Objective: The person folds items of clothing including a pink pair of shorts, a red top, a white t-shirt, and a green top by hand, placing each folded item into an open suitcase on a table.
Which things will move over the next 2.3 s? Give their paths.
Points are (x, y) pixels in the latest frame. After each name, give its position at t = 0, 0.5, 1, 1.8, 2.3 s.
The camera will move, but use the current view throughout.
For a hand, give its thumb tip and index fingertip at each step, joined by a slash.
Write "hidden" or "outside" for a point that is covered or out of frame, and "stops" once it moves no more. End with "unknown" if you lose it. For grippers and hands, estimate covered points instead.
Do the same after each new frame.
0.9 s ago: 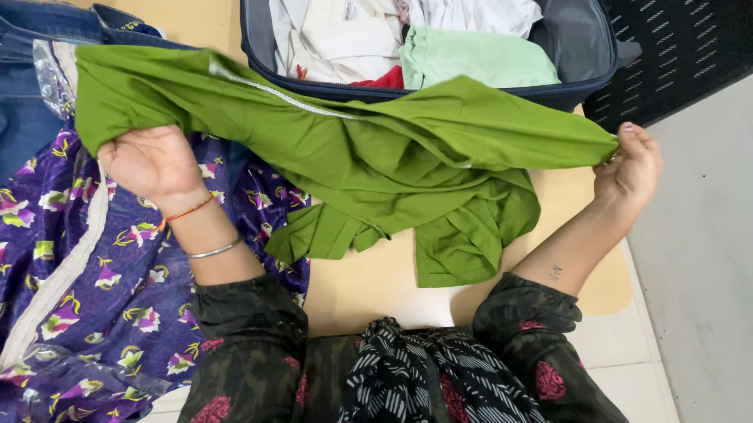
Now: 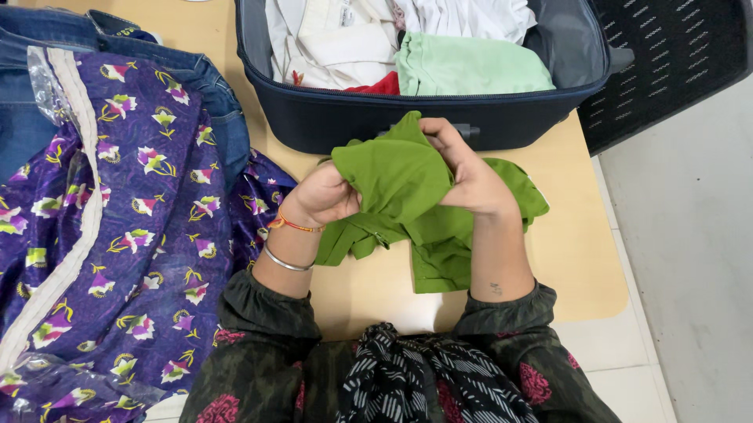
olive green top: (418, 206) (418, 198) (416, 185) (421, 183) (427, 180)
left hand: (365, 159)/(393, 156) (346, 146)/(372, 141) (288, 106)/(311, 107) (337, 128)/(337, 115) (323, 126)/(324, 108)
right hand: (421, 192)/(417, 128) (444, 173)/(434, 145) (523, 137)/(520, 122) (537, 124)/(561, 95) (552, 121)/(578, 96)

